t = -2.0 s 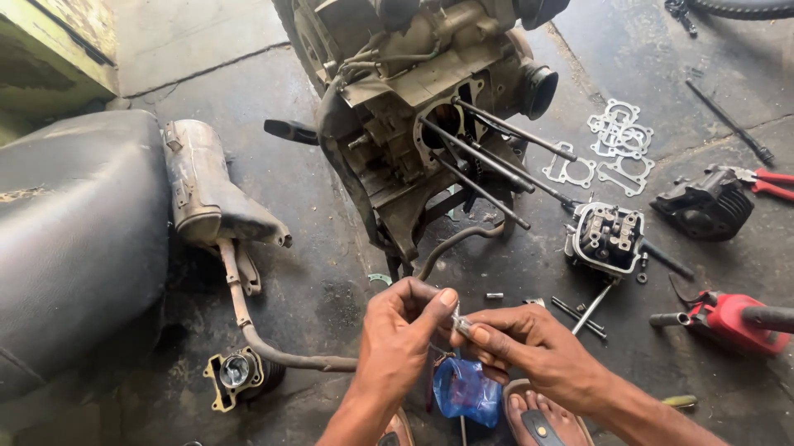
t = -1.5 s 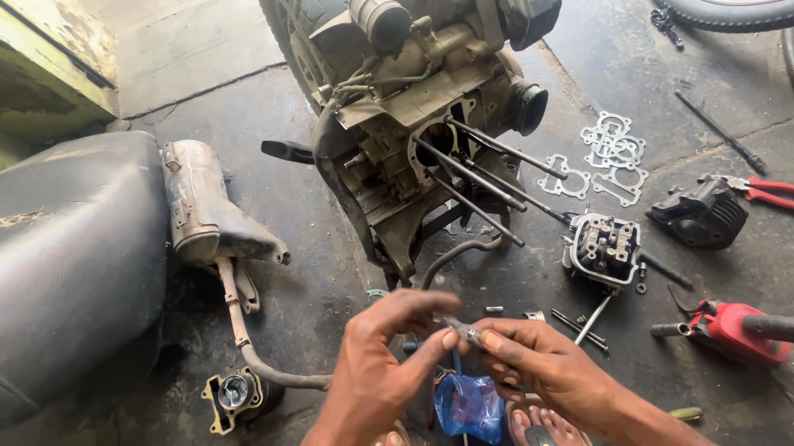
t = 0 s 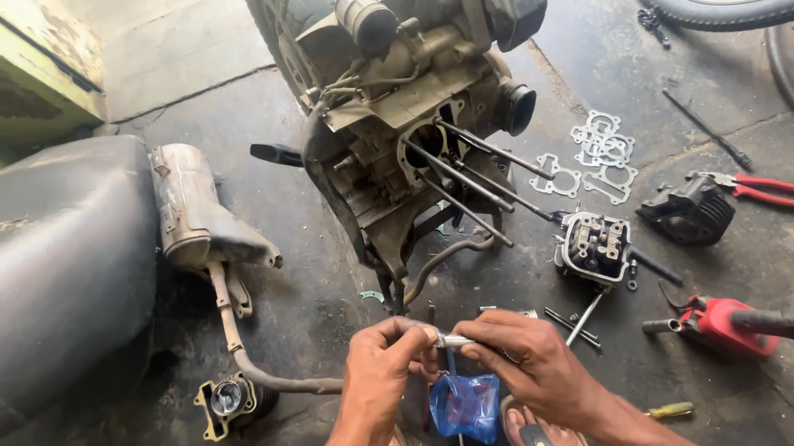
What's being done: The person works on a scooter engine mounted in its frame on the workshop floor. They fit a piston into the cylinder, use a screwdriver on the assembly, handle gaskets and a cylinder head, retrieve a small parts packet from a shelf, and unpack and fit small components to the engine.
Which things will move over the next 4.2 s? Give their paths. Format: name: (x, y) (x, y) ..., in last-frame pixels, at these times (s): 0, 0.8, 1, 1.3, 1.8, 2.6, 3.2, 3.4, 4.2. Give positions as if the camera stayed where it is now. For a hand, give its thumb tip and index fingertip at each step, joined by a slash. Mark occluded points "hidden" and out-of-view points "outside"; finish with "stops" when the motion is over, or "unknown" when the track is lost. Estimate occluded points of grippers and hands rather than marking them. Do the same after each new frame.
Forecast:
small shiny metal piston pin: (454, 341) (452, 333) (455, 347) (460, 343) (465, 318) (463, 362) (432, 200) (426, 186) (434, 182)
left hand: (434, 333)/(443, 340) (437, 328)/(440, 321) (434, 335)/(437, 333) (438, 326)/(447, 338) (459, 331)/(461, 330) (455, 364)/(458, 346) (423, 206)/(417, 203) (423, 191)/(419, 187) (432, 192)/(428, 180)
right hand: (471, 347)/(456, 329) (469, 347)/(447, 330) (468, 361)/(449, 346) (469, 356)/(459, 332) (479, 327)/(472, 303) (480, 369)/(474, 353) (490, 266)/(489, 224) (456, 224)/(464, 185) (457, 219)/(454, 172)

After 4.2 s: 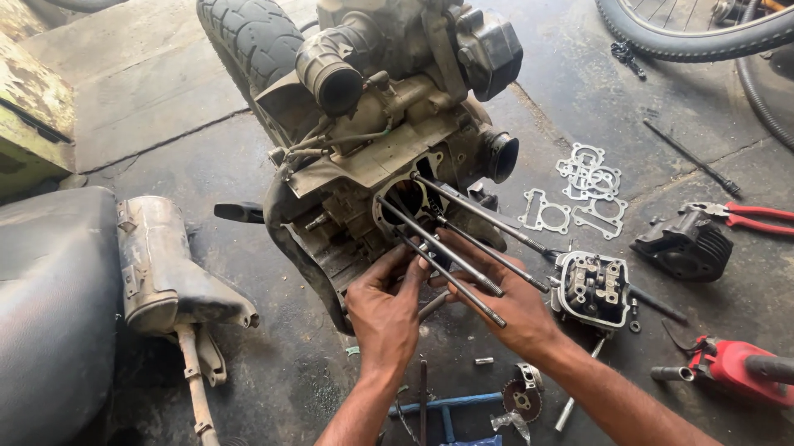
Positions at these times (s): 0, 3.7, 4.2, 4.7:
right hand: (449, 290)/(444, 236) outside/(592, 412) outside/(595, 408) outside/(595, 411)

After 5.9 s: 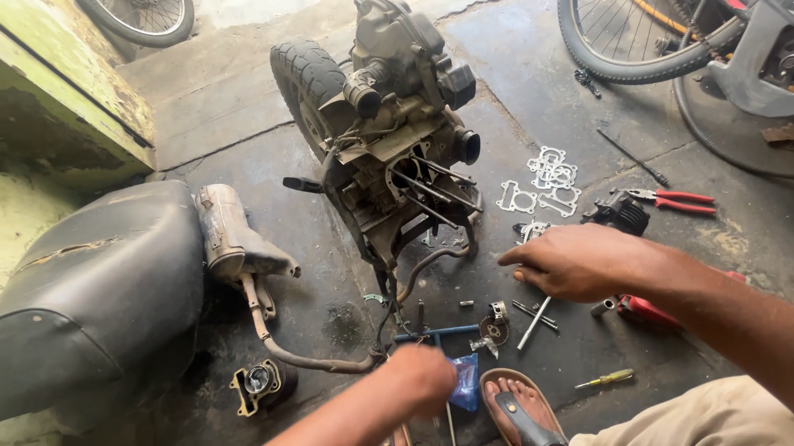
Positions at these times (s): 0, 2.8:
left hand: (431, 398)/(428, 391) outside
right hand: (518, 280)/(502, 263) (520, 252)/(510, 256)

